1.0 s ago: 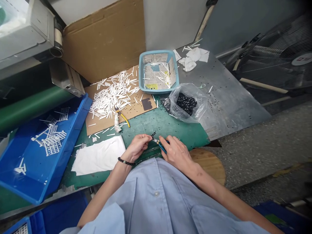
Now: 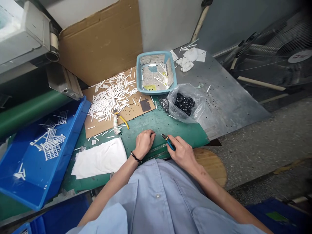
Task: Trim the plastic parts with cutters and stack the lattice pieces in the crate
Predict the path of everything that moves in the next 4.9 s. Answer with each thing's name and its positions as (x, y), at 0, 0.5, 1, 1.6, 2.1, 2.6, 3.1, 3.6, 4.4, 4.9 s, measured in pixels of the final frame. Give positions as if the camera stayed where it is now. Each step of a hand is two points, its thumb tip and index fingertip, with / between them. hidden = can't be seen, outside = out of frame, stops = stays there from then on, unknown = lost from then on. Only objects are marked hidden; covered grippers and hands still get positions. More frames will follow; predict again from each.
blue-handled cutters: (169, 142) (164, 146) (163, 146) (160, 145) (160, 146) (159, 147) (167, 143) (175, 143) (164, 147) (161, 145)
left hand: (155, 134)/(156, 135) (154, 136)/(152, 139) (154, 137)/(151, 141) (155, 138)/(152, 141) (150, 137)/(146, 141) (152, 138)/(148, 143) (149, 138)/(147, 141) (148, 135)/(148, 138) (151, 138)/(151, 139) (152, 137)/(148, 140)
right hand: (169, 144)/(168, 136) (165, 147)/(162, 137) (164, 148)/(161, 137) (165, 149)/(160, 140) (161, 148)/(159, 138) (163, 148)/(159, 139) (166, 145)/(165, 136) (178, 146)/(174, 137) (166, 149)/(163, 138) (162, 147)/(160, 136)

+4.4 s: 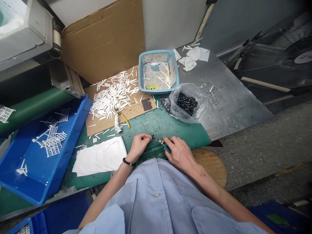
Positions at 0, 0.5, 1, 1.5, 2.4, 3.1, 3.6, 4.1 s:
left hand: (152, 137)/(152, 139) (153, 136)/(149, 139) (153, 137)/(150, 139) (153, 138)/(150, 140) (154, 136)/(158, 135) (154, 139)/(152, 140) (155, 140)/(152, 142) (155, 142)/(153, 144)

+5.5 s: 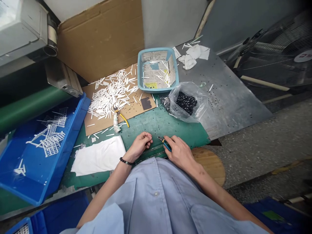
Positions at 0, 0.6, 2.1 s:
left hand: (152, 138)/(151, 138) (151, 141)/(151, 139) (146, 141)/(147, 139)
right hand: (166, 146)/(164, 137) (161, 149)/(158, 140) (161, 145)/(160, 136)

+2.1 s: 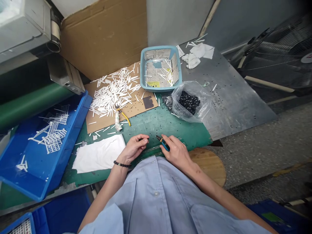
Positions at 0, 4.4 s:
blue-handled cutters: (164, 144) (169, 136)

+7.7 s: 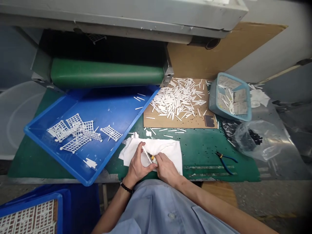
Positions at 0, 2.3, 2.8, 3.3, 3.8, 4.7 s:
yellow cutters with taped handle: (154, 159) hidden (172, 163) (183, 165) (157, 158) (158, 140)
white plastic lattice piece: (147, 155) outside hidden hidden hidden hidden
white plastic lattice piece: (111, 133) (111, 133) (111, 133) (118, 124) (139, 142) (146, 131)
left hand: (155, 165)/(142, 142) outside (102, 139)/(116, 130) (123, 126)/(125, 122) (155, 175)/(142, 139) (159, 141)/(152, 131)

